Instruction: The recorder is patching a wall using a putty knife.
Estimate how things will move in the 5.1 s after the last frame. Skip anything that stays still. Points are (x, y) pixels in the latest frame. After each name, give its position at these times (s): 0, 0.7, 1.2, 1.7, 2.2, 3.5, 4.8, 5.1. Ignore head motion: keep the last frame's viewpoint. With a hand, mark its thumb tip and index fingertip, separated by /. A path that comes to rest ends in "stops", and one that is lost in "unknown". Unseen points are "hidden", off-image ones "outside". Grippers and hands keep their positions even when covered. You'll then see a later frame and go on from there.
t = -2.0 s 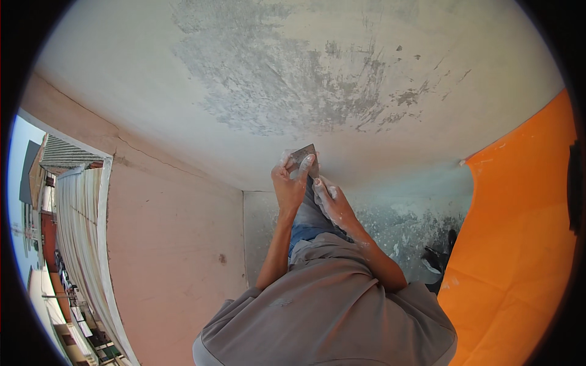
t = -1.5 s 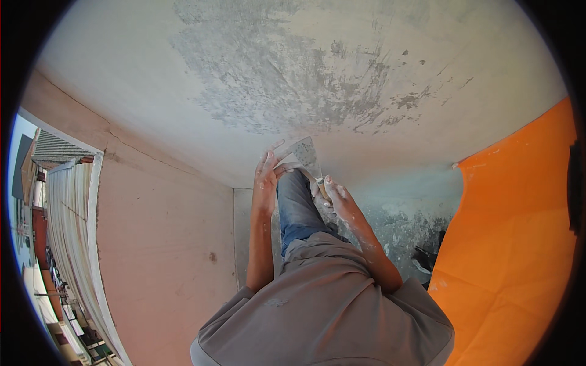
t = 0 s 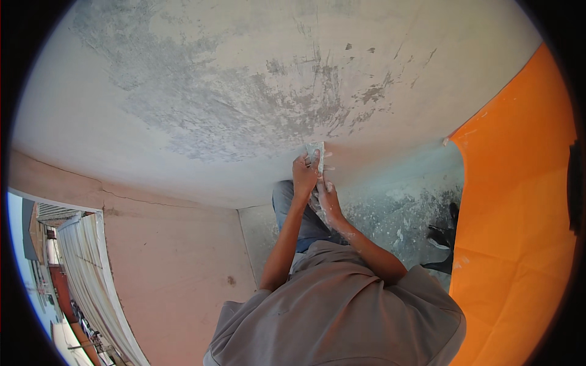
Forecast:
right hand: (320, 176)/(311, 179) (317, 179)/(311, 188) (323, 178)/(324, 179) (314, 179)/(310, 191) (324, 178)/(326, 177) (313, 178)/(311, 186) (312, 175)/(311, 169) (304, 178)/(296, 179)

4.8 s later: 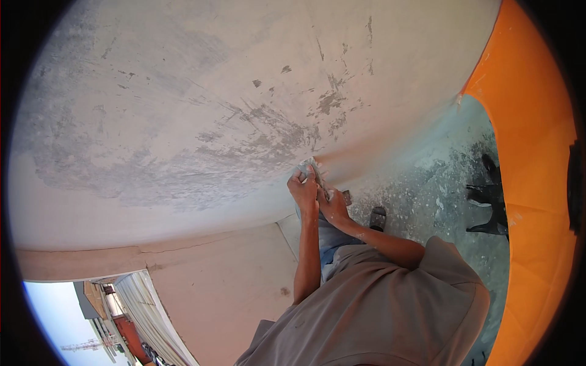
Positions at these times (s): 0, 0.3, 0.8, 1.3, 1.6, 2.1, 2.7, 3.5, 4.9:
putty knife with wooden handle: (321, 183) (316, 186) (329, 179) (319, 186) (329, 177) (327, 179) (331, 174) (331, 167) (316, 182)
left hand: (311, 166)/(312, 162) (308, 166)/(311, 164) (315, 165)/(319, 161) (312, 165)/(313, 163) (316, 164)/(319, 160) (315, 164)/(317, 160) (312, 165)/(318, 162) (278, 202)/(281, 200) (262, 221)/(265, 219)
right hand: (317, 188)/(317, 180) (311, 192)/(305, 194) (329, 184)/(329, 181) (314, 188)/(310, 186) (326, 184)/(327, 180) (324, 183)/(324, 178) (335, 181)/(336, 176) (335, 178)/(338, 174) (319, 189)/(327, 185)

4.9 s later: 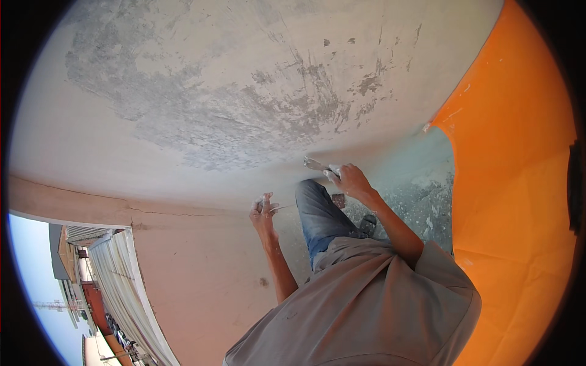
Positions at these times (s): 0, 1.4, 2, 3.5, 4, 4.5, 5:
putty knife with wooden handle: (325, 168) (319, 169) (318, 169) (318, 173) (309, 177) (377, 204) (380, 199)
left hand: (266, 196)/(268, 196) (296, 202)/(300, 200) (295, 176)/(308, 170) (309, 167)/(309, 162) (295, 171)/(296, 166) (291, 163)/(294, 164) (281, 166)/(279, 171)
right hand: (327, 175)/(335, 174) (327, 180)/(332, 178) (327, 182)/(330, 177) (321, 179)/(324, 178) (315, 185)/(317, 177) (376, 206)/(380, 204) (381, 203)/(384, 200)

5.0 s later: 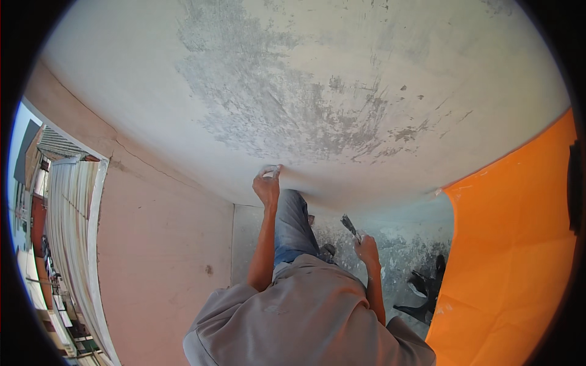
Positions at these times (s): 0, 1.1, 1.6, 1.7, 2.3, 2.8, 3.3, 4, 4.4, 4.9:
putty knife with wooden handle: (355, 233) (355, 230) (353, 224) (357, 218) (378, 210) (392, 196) (450, 161) (390, 148) (367, 146) (324, 153)
left hand: (280, 167)/(275, 171) (283, 166)/(280, 169) (283, 167)/(280, 168) (283, 166)/(280, 168) (286, 181)/(285, 180) (290, 199)/(291, 196) (302, 202)/(304, 200) (296, 179)/(299, 177) (339, 132)/(346, 134) (319, 128)/(323, 129)
right hand: (354, 238)/(358, 236) (355, 237)/(359, 230) (356, 233)/(360, 226) (359, 228)/(363, 221) (373, 222)/(381, 213) (390, 207)/(393, 202) (440, 167)/(437, 170) (392, 152)/(381, 160) (365, 150)/(347, 161) (323, 158)/(310, 162)

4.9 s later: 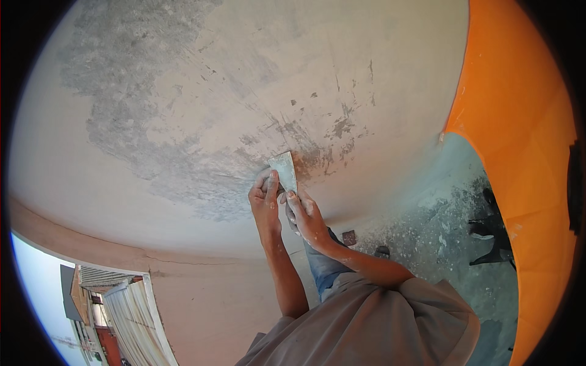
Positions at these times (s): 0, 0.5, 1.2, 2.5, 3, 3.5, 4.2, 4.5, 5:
putty knife with wooden handle: (290, 188) (293, 185) (299, 183) (350, 202) (345, 194) (340, 197) (353, 190) (349, 192) (336, 197)
left hand: (273, 173)/(278, 170) (282, 163)/(290, 164) (282, 165)/(293, 173) (343, 187)/(346, 186) (337, 179)/(340, 178) (336, 180)/(335, 179) (342, 180)/(346, 180) (339, 179)/(342, 179) (332, 179)/(330, 180)
right hand: (292, 193)/(285, 202) (293, 189)/(285, 187) (299, 192)/(299, 181) (353, 207)/(346, 210) (348, 198)/(341, 205) (342, 204)/(335, 211) (353, 195)/(355, 195) (347, 197)/(348, 201) (336, 202)/(330, 211)

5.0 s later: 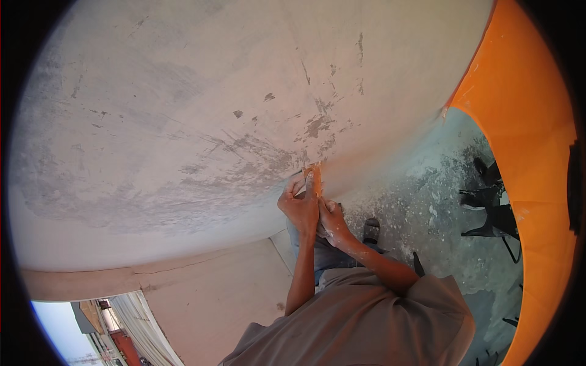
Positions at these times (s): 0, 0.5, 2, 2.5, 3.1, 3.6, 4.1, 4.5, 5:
putty knife with wooden handle: (319, 194) (323, 191) (335, 187) (393, 193) (451, 189) (349, 147) (500, 91) outside hidden
left hand: (312, 176)/(309, 175) (311, 176)/(311, 177) (310, 177)/(315, 179) (238, 213)/(240, 207) (227, 224)/(226, 217) (246, 224)/(248, 217) (261, 224)/(265, 220) (263, 228)/(267, 223) (270, 228)/(274, 222)
right hand: (318, 198)/(313, 209) (325, 197)/(324, 209) (338, 191)/(341, 193) (393, 195)/(394, 185) (406, 185)/(407, 172) (348, 166)/(354, 164) (402, 36)/(405, 8) outside unknown

